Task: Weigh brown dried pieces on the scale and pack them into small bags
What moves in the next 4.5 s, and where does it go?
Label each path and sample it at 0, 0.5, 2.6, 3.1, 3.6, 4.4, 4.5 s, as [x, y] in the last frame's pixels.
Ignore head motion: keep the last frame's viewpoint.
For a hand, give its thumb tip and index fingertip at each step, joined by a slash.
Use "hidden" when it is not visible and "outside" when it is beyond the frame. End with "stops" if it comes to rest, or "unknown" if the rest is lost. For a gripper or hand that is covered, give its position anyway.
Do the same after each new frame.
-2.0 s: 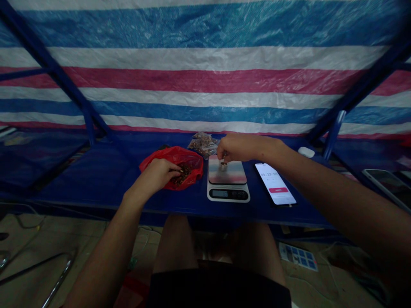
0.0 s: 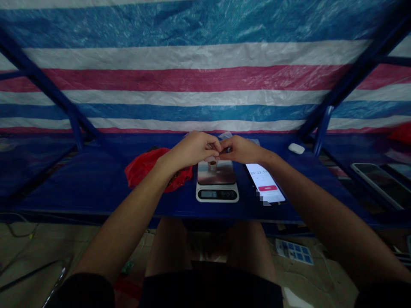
red plastic bag of dried pieces: [150, 168] [150, 168] [162, 170] [159, 177] [162, 177] [168, 177] [168, 175]
left hand: [216, 155]/[220, 155] [201, 160]/[198, 160] [155, 173]/[164, 172] [171, 193]/[177, 176] [180, 189]/[174, 171] [179, 182]/[169, 165] [179, 181]/[170, 165]
right hand: [215, 160]/[215, 160] [219, 158]/[215, 161] [169, 181]/[168, 177] [177, 183]/[173, 183] [176, 173]/[174, 178] [210, 163]/[208, 164] [211, 163]/[208, 165]

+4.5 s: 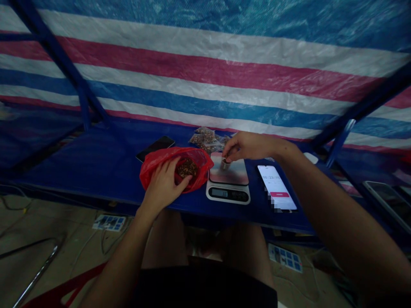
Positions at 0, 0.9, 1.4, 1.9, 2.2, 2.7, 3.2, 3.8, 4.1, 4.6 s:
red plastic bag of dried pieces: [178, 168] [173, 166] [174, 167] [165, 167] [167, 167] [169, 168] stops
right hand: [227, 161]/[223, 162] [217, 161]/[214, 163] [226, 155]/[223, 159] [183, 166]/[180, 169] [182, 172]/[182, 170] [187, 162]/[182, 165] [186, 162]/[181, 163] [187, 163]/[181, 167] [187, 164]/[183, 168] [193, 156]/[190, 160]

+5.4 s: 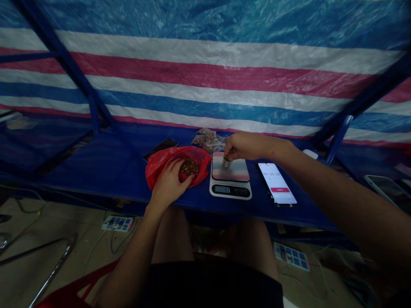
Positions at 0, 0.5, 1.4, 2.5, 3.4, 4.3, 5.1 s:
left hand: [192, 174]/[187, 160] [191, 174]/[186, 160] [192, 175]/[185, 159] [184, 176]/[182, 158] stops

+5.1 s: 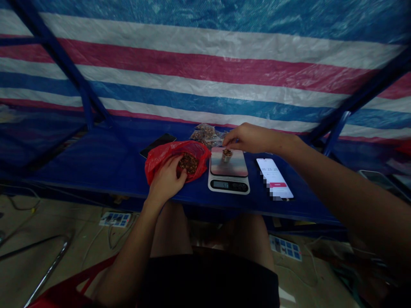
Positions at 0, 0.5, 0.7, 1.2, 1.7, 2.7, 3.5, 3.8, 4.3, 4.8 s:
small clear zip bag: hidden [246, 145] [247, 145] [248, 148] [246, 132] [208, 173] [201, 178] [201, 184] [198, 187] [198, 166]
left hand: [184, 169]/[184, 155] [185, 168]/[184, 155] [185, 168]/[185, 155] [184, 167]/[184, 157] [180, 166]/[182, 158] [208, 164]/[196, 173] [218, 182]/[215, 162] [217, 192]/[208, 191] [212, 199]/[206, 187] [205, 169]/[205, 160]
right hand: [228, 147]/[222, 152] [251, 145]/[241, 141] [246, 150]/[240, 147] [254, 154]/[246, 153] [252, 131]/[248, 133] [214, 172]/[207, 153] [205, 199]/[199, 190] [208, 193]/[198, 191] [210, 200]/[203, 200] [229, 160]/[236, 145]

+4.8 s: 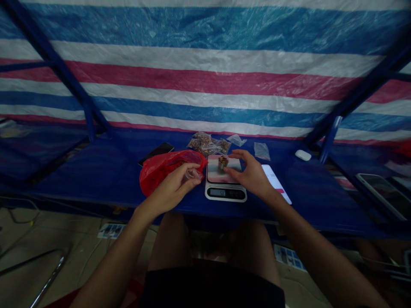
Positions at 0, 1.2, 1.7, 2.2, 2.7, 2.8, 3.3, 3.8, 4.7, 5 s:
small clear cup: [222, 163] [206, 172] [201, 168] [194, 164] [211, 160] [219, 163] [218, 170] hidden hidden hidden
small clear zip bag: [193, 175] [194, 175] [192, 174] [191, 171] [195, 170] [193, 170] [200, 170] [225, 142] [236, 149] [236, 149]
left hand: [200, 178]/[201, 168] [207, 182]/[206, 162] [209, 178]/[205, 160] [209, 176]/[200, 153] [207, 176]/[199, 150] [204, 175]/[197, 151] [209, 178]/[204, 150] [188, 172]/[190, 167] [176, 173]/[182, 168] [173, 186]/[180, 177]
right hand: [225, 168]/[231, 152] [208, 177]/[199, 168] [203, 174]/[197, 168] [196, 170]/[181, 171] [215, 168]/[205, 158] [222, 169]/[214, 160] [208, 179]/[202, 173] [233, 141]/[231, 146] [191, 166]/[186, 171] [189, 175]/[189, 174]

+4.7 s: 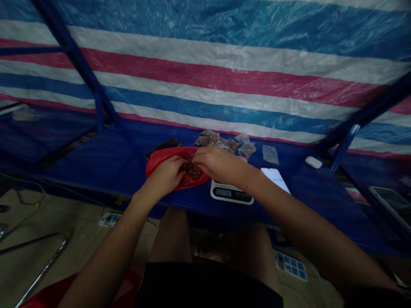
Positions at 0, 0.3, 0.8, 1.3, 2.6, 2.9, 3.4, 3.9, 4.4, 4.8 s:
red plastic bag of dried pieces: [180, 166] [180, 167] [175, 165] [178, 165] [184, 167] [184, 168] [187, 172] [180, 170] [178, 174] [172, 177]
left hand: [183, 170]/[189, 165] [179, 182]/[186, 174] [169, 177]/[179, 181] [175, 180]/[186, 180] [184, 174]/[189, 177] [185, 174]/[189, 179] [186, 159]/[190, 153] [183, 148]/[185, 148] [186, 149]/[187, 150] [179, 167]/[179, 161]
right hand: [200, 163]/[194, 168] [196, 172]/[196, 171] [198, 167]/[196, 169] [197, 165]/[191, 170] [235, 166]/[227, 162] [232, 161]/[223, 162] [218, 151]/[211, 155] [202, 165]/[201, 168] [183, 176]/[187, 168] unknown

